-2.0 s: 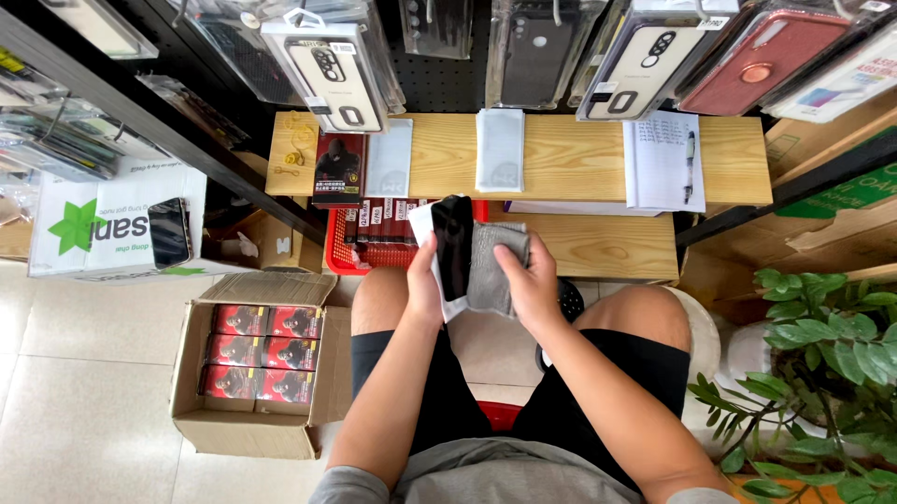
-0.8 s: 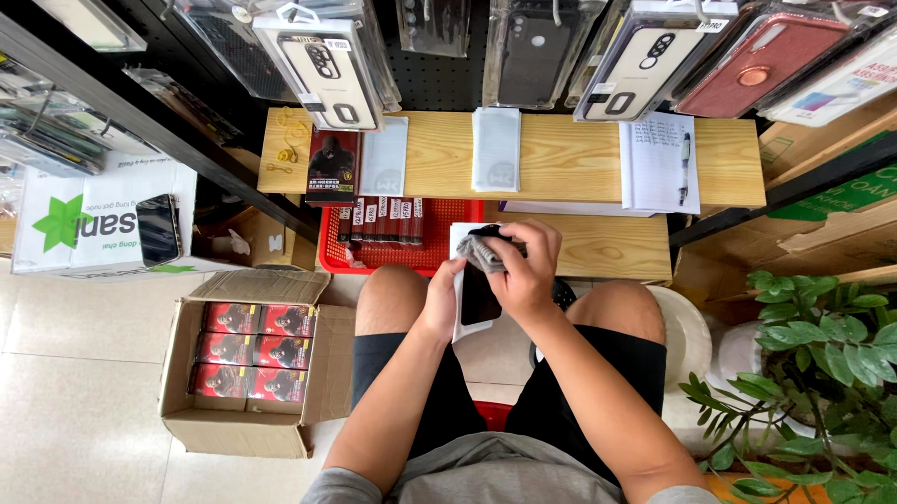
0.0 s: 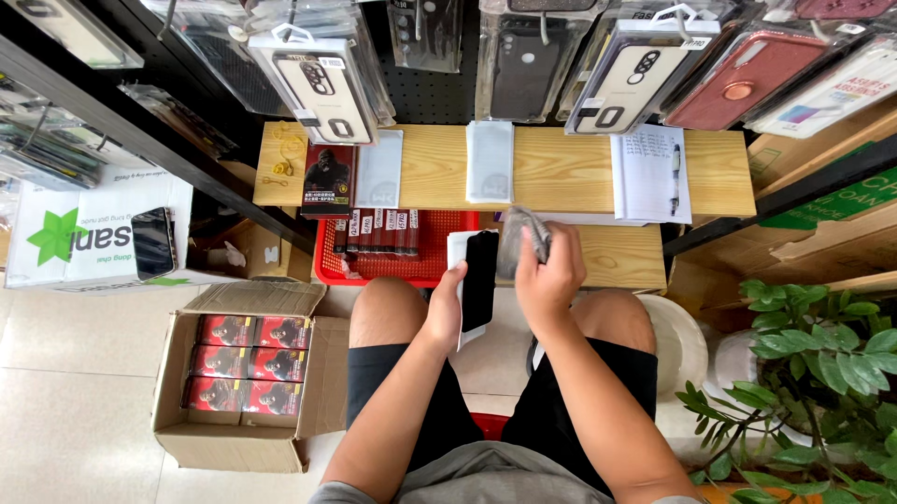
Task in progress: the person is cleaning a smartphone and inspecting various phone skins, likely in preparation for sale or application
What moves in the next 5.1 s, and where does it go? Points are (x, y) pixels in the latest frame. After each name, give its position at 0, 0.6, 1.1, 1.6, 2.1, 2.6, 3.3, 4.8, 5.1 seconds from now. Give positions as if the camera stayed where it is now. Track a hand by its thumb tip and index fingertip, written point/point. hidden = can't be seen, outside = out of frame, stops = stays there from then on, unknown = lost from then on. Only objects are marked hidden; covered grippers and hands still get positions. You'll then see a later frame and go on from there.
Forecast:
gray cleaning cloth: (520, 238) (458, 264) (451, 306) (548, 253) (582, 207) (548, 187) stops
black screen protector with wing logo: (479, 280) (444, 258) (413, 248) (447, 269) (457, 271) (467, 265) (448, 271) (461, 273) (461, 275)
white paper sleeve: (458, 280) (428, 278) (402, 280) (435, 292) (442, 293) (452, 268) (439, 289) (449, 291) (448, 293)
left hand: (462, 252)/(477, 249) (425, 250)/(454, 240) (383, 231)/(424, 215) (416, 244)/(470, 242) (429, 248)/(476, 239) (464, 256)/(466, 231) (417, 247)/(472, 243) (432, 250)/(482, 245) (434, 249)/(482, 246)
right hand: (530, 225)/(537, 232) (437, 297)/(431, 286) (443, 337)/(432, 327) (576, 226)/(571, 226) (581, 204)/(618, 183) (564, 179)/(585, 154) (576, 253)/(593, 182) (574, 331)/(565, 261) (573, 316)/(573, 271)

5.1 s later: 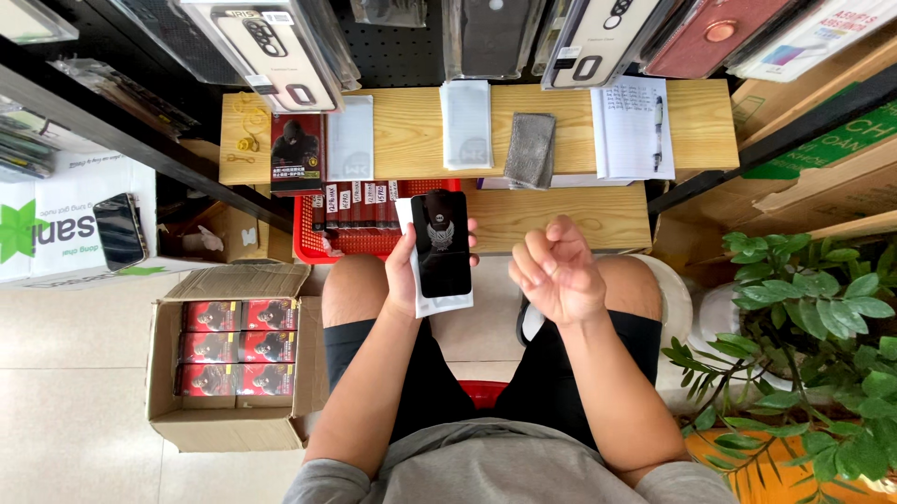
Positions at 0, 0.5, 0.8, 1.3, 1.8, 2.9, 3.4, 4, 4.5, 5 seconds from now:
black screen protector with wing logo: (442, 244) (446, 258) (446, 263) (458, 263) (489, 298) (489, 290) (554, 249) (523, 274) (520, 280) (516, 279)
white paper sleeve: (429, 263) (433, 272) (433, 274) (443, 276) (462, 308) (462, 300) (473, 272) (472, 266) (469, 274) (469, 274)
left hand: (411, 219)/(461, 213) (416, 226)/(470, 229) (417, 233)/(470, 238) (434, 228)/(485, 239) (475, 260)/(519, 283) (478, 254)/(516, 275) (486, 249)/(494, 260) (479, 247)/(476, 246) (484, 255)/(476, 244) (487, 261)/(478, 246)
right hand: (555, 279)/(553, 232) (535, 222)/(545, 200) (511, 234)/(519, 200) (529, 230)/(550, 251) (529, 297)/(494, 230) (533, 291)/(503, 220) (607, 223)/(570, 172) (533, 248)/(513, 196) (517, 258)/(505, 202) (516, 264)/(510, 197)

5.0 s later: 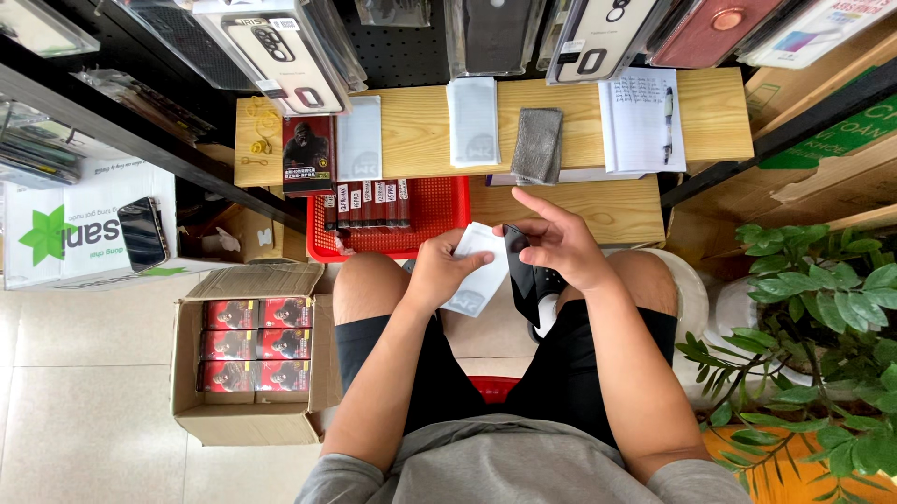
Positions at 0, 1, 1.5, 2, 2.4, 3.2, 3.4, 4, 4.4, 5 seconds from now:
black screen protector with wing logo: (521, 274) (525, 280) (564, 228) (547, 238) (522, 236) (487, 232) hidden hidden hidden hidden
white paper sleeve: (475, 270) (474, 270) (490, 290) (496, 305) (516, 306) (480, 281) (478, 281) (478, 269) stops
left hand: (493, 257)/(484, 242) (472, 232)/(474, 235) (508, 271)/(507, 265) (519, 286)/(519, 278) (522, 276)/(523, 271) (491, 245)/(491, 247) (487, 243)/(489, 243) (476, 229)/(473, 229) (477, 227)/(474, 224) (482, 235)/(473, 219)
right hand: (520, 259)/(514, 192) (525, 258)/(506, 201) (609, 189)/(577, 155) (581, 201)/(544, 169) (555, 201)/(524, 174) (506, 227)/(497, 215) (500, 235)/(489, 226) (504, 232)/(498, 215) (499, 233)/(496, 219) (495, 239)/(491, 223)

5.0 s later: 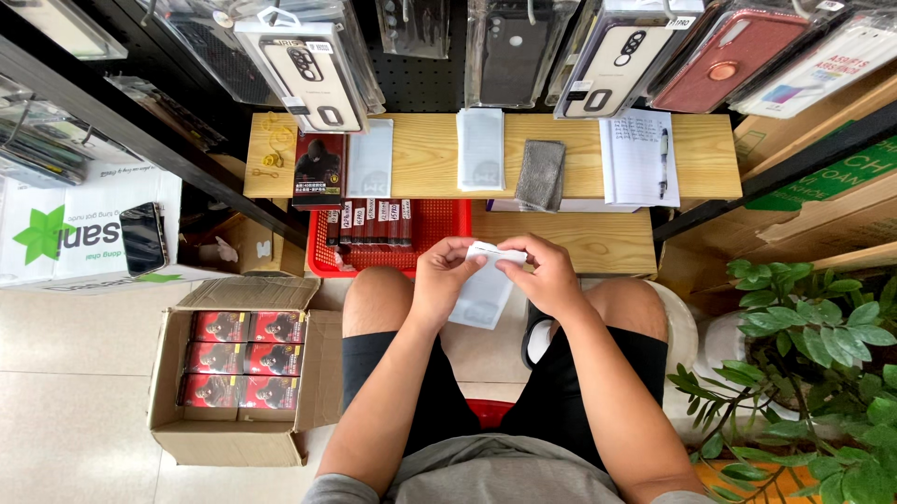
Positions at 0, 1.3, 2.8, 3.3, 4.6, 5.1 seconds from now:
white paper sleeve: (484, 286) (484, 283) (490, 285) (454, 226) (479, 152) (479, 152)
left hand: (488, 258)/(480, 242) (496, 273)/(486, 267) (500, 274)/(493, 262) (444, 224)/(418, 213) (380, 184)/(370, 199) (376, 197)/(375, 190)
right hand: (501, 263)/(499, 247) (507, 258)/(504, 255) (506, 262)/(502, 257) (476, 264)/(475, 266) (556, 262)/(559, 257) (597, 284)/(601, 281)

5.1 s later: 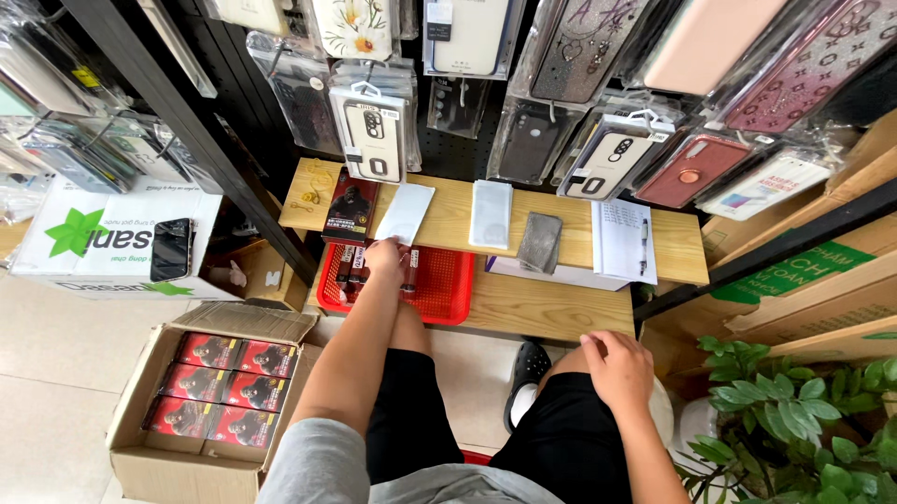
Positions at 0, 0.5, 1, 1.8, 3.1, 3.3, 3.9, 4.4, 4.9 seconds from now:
white paper sleeve: (404, 214) (496, 312) (480, 391) (458, 405) (497, 467) (497, 452) (480, 422) (455, 385) (472, 408)
black screen protector with wing logo: hidden hidden hidden (463, 324) (564, 342) (534, 366) (489, 394) (466, 359) (484, 383)
left hand: (395, 241)/(394, 236) (476, 359)/(470, 357) (450, 356)/(516, 363) (425, 358)/(494, 372) (486, 439)/(535, 447) (477, 391)/(538, 423) (464, 360)/(521, 382) (440, 329)/(499, 333) (466, 352)/(505, 359)
right hand: (586, 340)/(589, 339) (485, 347)/(475, 345) (476, 421)/(470, 436) (520, 404)/(506, 397) (630, 294)/(582, 280) (592, 308)/(535, 294) (546, 347)/(511, 319) (475, 476)/(451, 419) (515, 377)/(510, 317)

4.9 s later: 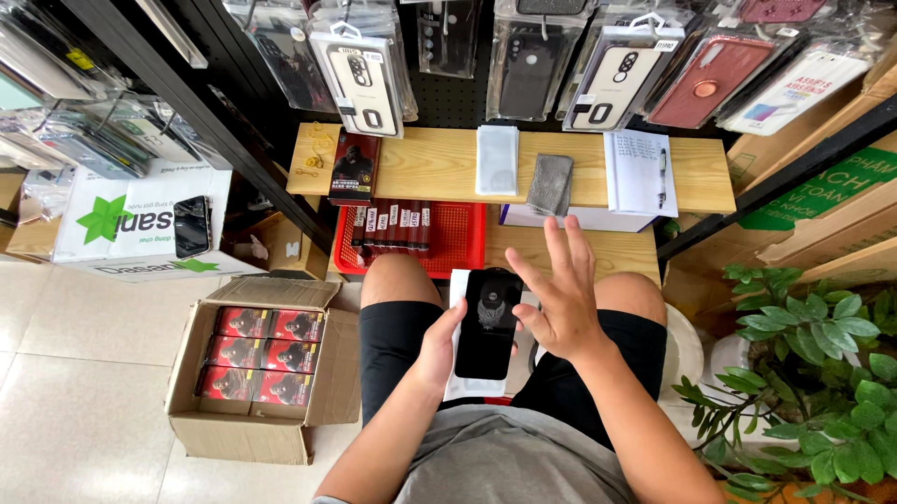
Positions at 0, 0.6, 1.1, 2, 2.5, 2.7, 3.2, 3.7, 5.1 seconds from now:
white paper sleeve: (472, 343) (472, 342) (462, 333) (472, 356) (468, 353) (467, 346) (438, 316) (472, 350) (454, 309)
black screen protector with wing logo: (488, 323) (486, 322) (474, 312) (488, 337) (479, 328) (476, 324) (452, 293) (485, 332) (463, 295)
left hand: (467, 294)/(507, 299) (453, 286)/(505, 288) (449, 288)/(489, 285) (467, 309)/(510, 312) (455, 300)/(500, 305) (445, 293)/(495, 299) (421, 266)/(472, 266) (450, 298)/(487, 298) (432, 262)/(485, 258)
right hand: (514, 311)/(505, 253) (484, 371)/(459, 319) (495, 342)/(482, 275) (500, 336)/(481, 273) (497, 323)/(493, 259) (502, 320)/(503, 255) (455, 410)/(432, 355) (484, 368)/(460, 313) (502, 391)/(493, 321)

